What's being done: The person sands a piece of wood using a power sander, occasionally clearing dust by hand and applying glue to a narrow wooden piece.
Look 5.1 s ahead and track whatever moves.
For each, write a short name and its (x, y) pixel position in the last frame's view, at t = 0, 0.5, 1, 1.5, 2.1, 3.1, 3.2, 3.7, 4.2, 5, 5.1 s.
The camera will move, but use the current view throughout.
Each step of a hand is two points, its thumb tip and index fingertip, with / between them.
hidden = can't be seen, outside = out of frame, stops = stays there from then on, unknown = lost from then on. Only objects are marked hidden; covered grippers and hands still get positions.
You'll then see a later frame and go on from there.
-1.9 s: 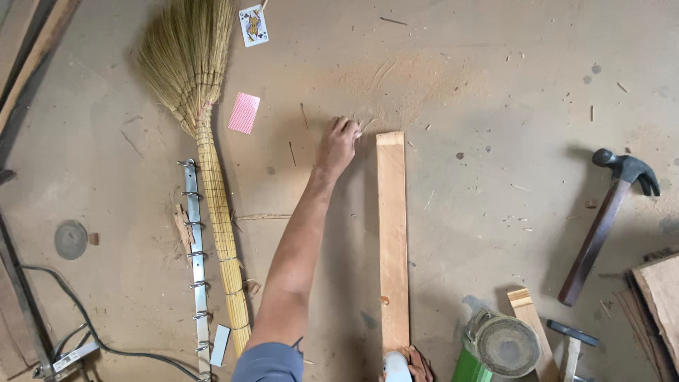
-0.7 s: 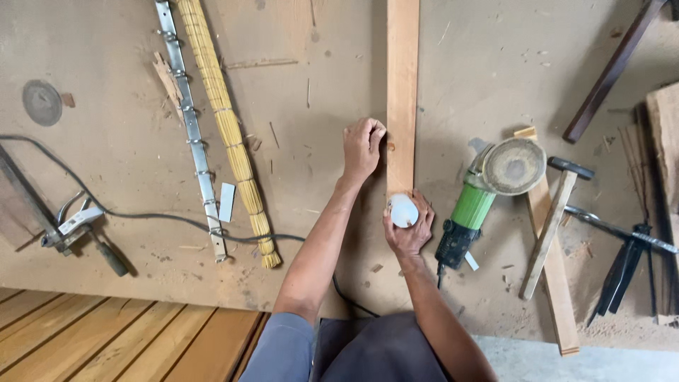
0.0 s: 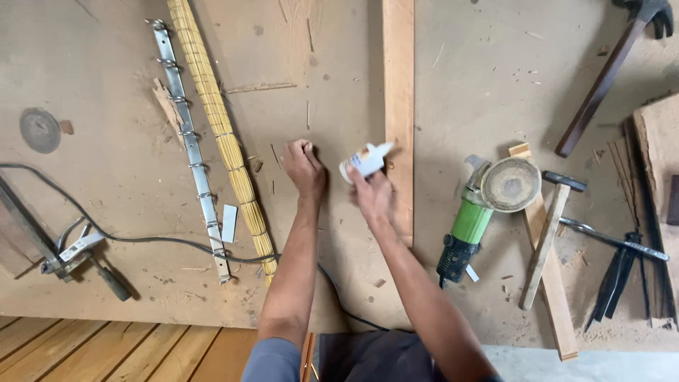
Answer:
white glue bottle: (365, 162) (356, 149) (367, 167) (421, 284) (391, 266) (362, 224) (362, 224) (362, 224) (364, 241) stops
left hand: (305, 142)/(305, 143) (306, 143)/(306, 145) (307, 146)/(309, 147) (358, 180)/(360, 181) (345, 207)/(346, 207) (319, 215)/(323, 218) stops
right hand: (353, 165)/(362, 172) (341, 148)/(346, 159) (344, 173)/(364, 168) (400, 290)/(424, 279) (372, 281)/(389, 272) (348, 229)/(354, 230) (349, 229)/(354, 229) (350, 230)/(353, 228) (350, 248)/(356, 244) (353, 252)/(355, 252) (353, 251)/(356, 252)

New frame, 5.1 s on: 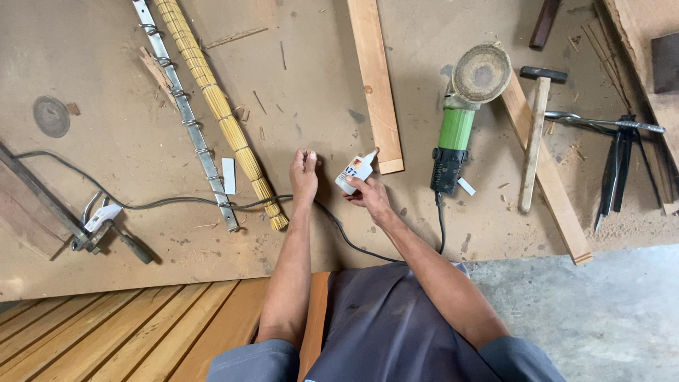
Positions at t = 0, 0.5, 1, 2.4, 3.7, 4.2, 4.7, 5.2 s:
white glue bottle: (355, 173) (355, 177) (356, 175) (348, 149) (349, 146) (350, 139) (348, 140) (347, 129)
right hand: (344, 177)/(349, 182) (342, 182)/(348, 185) (345, 180)/(350, 185) (336, 152)/(342, 158) (336, 148)/(343, 153) (340, 140)/(343, 147) (339, 142)/(342, 148) (337, 130)/(340, 137)

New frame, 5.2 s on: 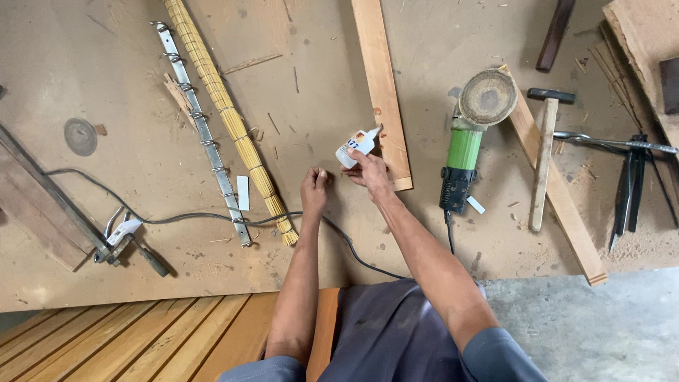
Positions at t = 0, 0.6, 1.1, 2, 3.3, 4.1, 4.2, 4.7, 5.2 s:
long narrow wooden plank with knot: (381, 85) (381, 85) (381, 85) (356, 74) (364, 73) (368, 88) (370, 90) stops
white glue bottle: (356, 149) (356, 146) (359, 147) (385, 151) (395, 164) (415, 163) (414, 165) (413, 172) (413, 173)
left hand: (321, 171)/(325, 176) (321, 170)/(326, 175) (322, 170)/(327, 173) (359, 170)/(366, 171) (371, 183)/(374, 183) (374, 181)/(375, 182) (372, 181)/(374, 181) (370, 128)/(370, 129) (376, 129)/(373, 131)
right hand: (346, 150)/(350, 155) (348, 147)/(349, 153) (355, 145)/(352, 155) (375, 163)/(384, 153) (385, 177)/(388, 165) (395, 174)/(427, 156) (395, 177)/(423, 158) (394, 184)/(416, 169) (396, 184)/(414, 170)

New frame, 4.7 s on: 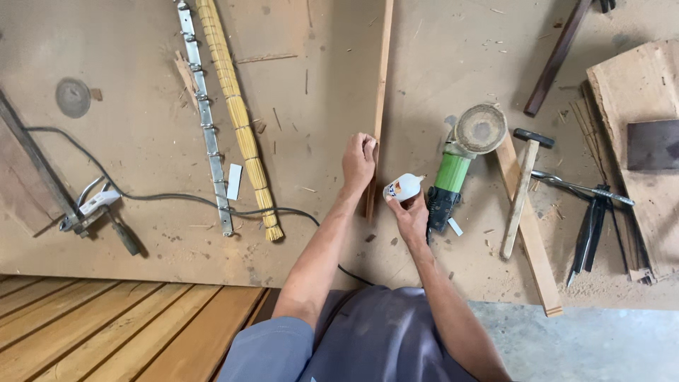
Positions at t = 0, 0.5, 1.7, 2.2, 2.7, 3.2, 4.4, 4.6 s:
white glue bottle: (403, 188) (403, 189) (406, 169) (404, 167) stops
left hand: (370, 140)/(369, 141) (375, 142)/(372, 143) (385, 226)/(361, 200) (379, 212)/(366, 194) stops
right hand: (385, 196)/(406, 186) (386, 196)/(405, 186) (401, 187)/(414, 172) (400, 182)/(410, 168) stops

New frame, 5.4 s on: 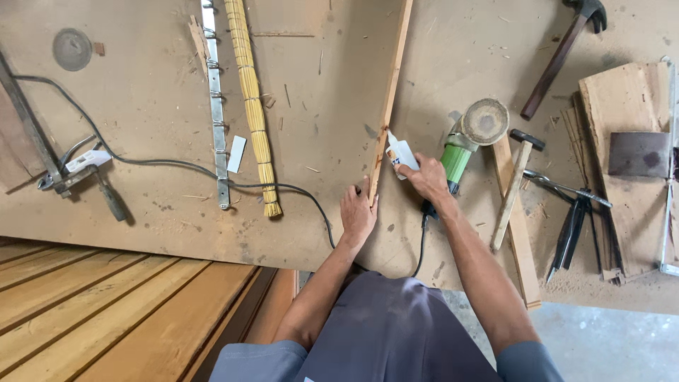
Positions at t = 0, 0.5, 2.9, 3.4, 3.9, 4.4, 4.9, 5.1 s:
long narrow wooden plank with knot: (390, 93) (384, 94) (384, 78) stops
white glue bottle: (401, 155) (411, 172) (410, 157) stops
left hand: (377, 196)/(367, 179) (365, 192)/(350, 176) (329, 35)/(326, 11) outside outside outside (352, 110)/(351, 114) (360, 120)/(357, 123)
right hand: (398, 168)/(410, 169) (390, 178)/(419, 167) (377, 202)/(377, 192) unknown

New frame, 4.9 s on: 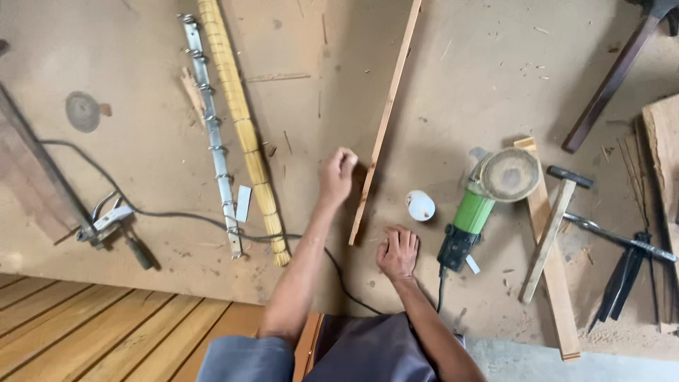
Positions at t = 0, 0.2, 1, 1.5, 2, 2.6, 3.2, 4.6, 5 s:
long narrow wooden plank with knot: (386, 117) (385, 122) (388, 123) (385, 121) (384, 113) (382, 138) (386, 164) (383, 170) (375, 173)
left hand: (354, 154)/(354, 157) (364, 165)/(361, 167) (374, 165)/(369, 167) (368, 161)/(365, 165) (367, 158)/(361, 162) (357, 234)/(344, 213) (362, 253)/(346, 236) (360, 275)/(352, 257) (352, 278)/(343, 253)
right hand: (388, 241)/(386, 230) (387, 243)/(385, 231) (386, 245)/(385, 232) (386, 244)/(385, 231) (385, 243)/(385, 230) (390, 246)/(390, 234) (485, 286)/(491, 278) (449, 200)/(493, 188) (456, 226)/(490, 200)

